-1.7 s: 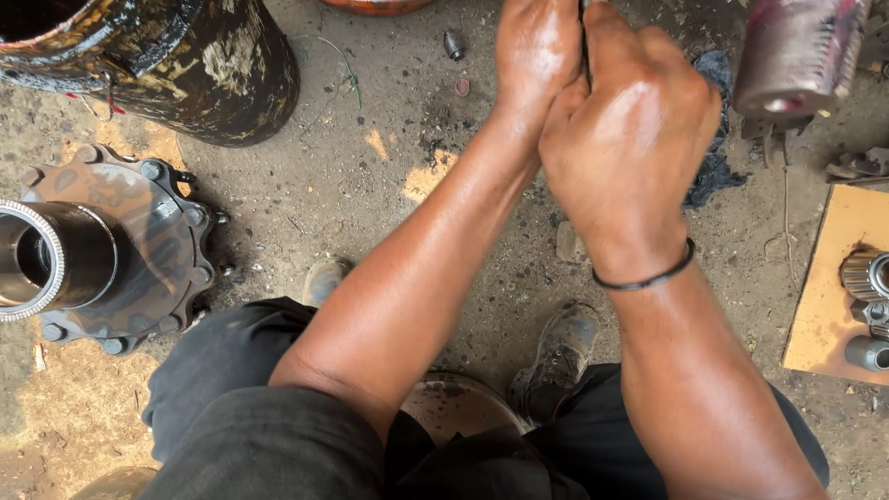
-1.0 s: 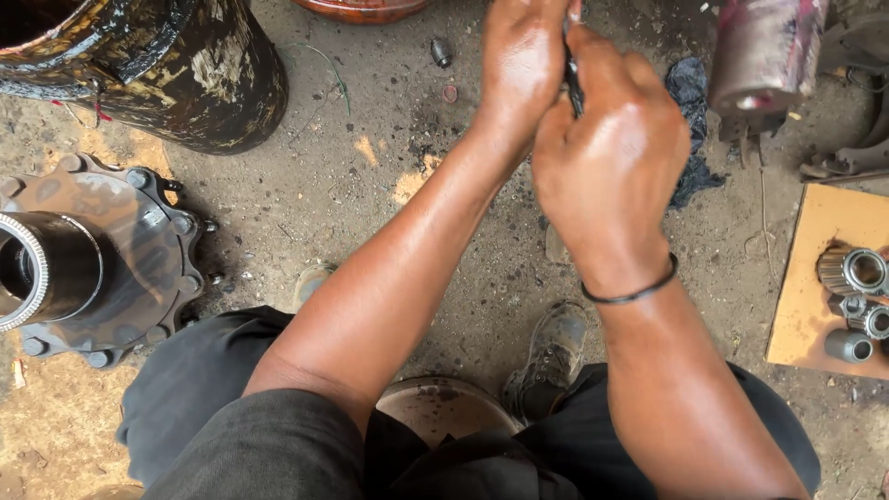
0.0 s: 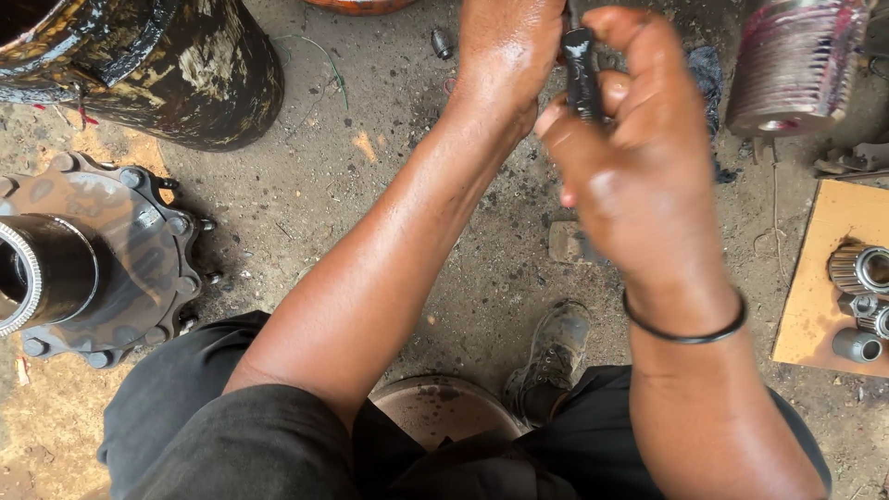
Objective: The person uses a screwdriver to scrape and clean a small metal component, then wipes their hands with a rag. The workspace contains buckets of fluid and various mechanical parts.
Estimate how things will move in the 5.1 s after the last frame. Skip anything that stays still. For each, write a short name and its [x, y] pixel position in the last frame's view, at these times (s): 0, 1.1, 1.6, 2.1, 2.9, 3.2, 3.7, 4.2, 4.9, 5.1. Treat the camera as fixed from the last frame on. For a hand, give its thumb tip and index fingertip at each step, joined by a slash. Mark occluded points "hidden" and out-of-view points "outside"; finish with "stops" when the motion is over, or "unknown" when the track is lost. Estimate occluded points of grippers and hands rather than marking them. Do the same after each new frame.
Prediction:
black-handled screwdriver: [581, 67] [554, 87] [565, 76] [596, 93] [551, 46] [575, 80] [574, 86] [578, 75] [534, 201] [564, 195]
left hand: outside/[565, 0] outside outside/[578, 5] outside/[575, 18] outside/[568, 17] outside/[574, 22] outside/[585, 39] outside/[585, 26] [512, 187]/[494, 170] [547, 193]/[518, 179]
right hand: [559, 108]/[587, 16] [535, 91]/[561, 34] [547, 92]/[555, 61] [605, 59]/[599, 17] [538, 75]/[555, 23] [561, 81]/[576, 41] [575, 109]/[578, 63] [571, 87]/[576, 44] [541, 209]/[545, 190] [567, 218]/[575, 209]

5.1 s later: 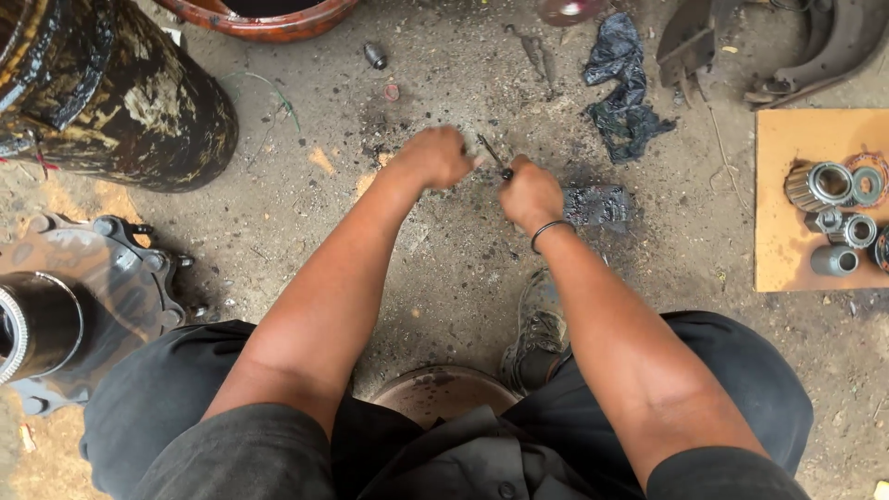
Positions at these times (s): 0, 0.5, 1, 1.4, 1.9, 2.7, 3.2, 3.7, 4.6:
black-handled screwdriver: [500, 164] [672, 74] [751, 275] [720, 363] [713, 420] hidden hidden hidden hidden
dark blue rag: hidden hidden hidden [842, 427] [842, 427] [835, 337] [496, 163] [479, 137] [539, 138]
left hand: [480, 161]/[456, 156] [460, 183]/[439, 163] [510, 216]/[499, 193] [502, 219]/[486, 201] [478, 245]/[458, 224] [490, 200]/[471, 174] [454, 141]/[494, 134] [456, 109]/[473, 124] [506, 137]/[515, 150]
right hand: [506, 183]/[513, 174] [622, 128]/[632, 121] [763, 295]/[750, 292] [715, 372]/[718, 381] [703, 420]/[711, 432] outside [434, 170]/[419, 169] [521, 122]/[518, 116] [571, 109]/[548, 102]

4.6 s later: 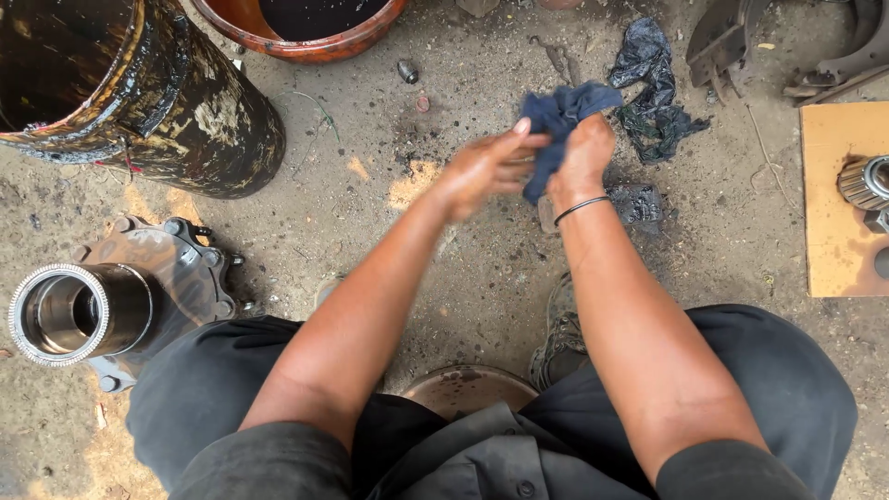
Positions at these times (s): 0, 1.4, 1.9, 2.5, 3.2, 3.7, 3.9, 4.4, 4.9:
dark blue rag: [558, 125] [539, 177] [437, 199] [430, 149] [527, 238] [502, 175] [463, 163] [498, 108] [527, 133]
left hand: [525, 124]/[537, 140] [504, 236]/[529, 211] [490, 228]/[495, 210] [442, 128]/[442, 115] [517, 153]/[538, 171] [512, 154]/[497, 160] [473, 122]/[473, 136] [523, 149]/[519, 156] [573, 163]/[520, 85]
right hand: [592, 99]/[569, 93] [542, 142]/[534, 153] [441, 198]/[431, 193] [483, 106]/[403, 129] [545, 82]/[543, 75] [472, 196]/[476, 179] [439, 205]/[446, 184] [516, 119]/[517, 112] [578, 76]/[529, 102]

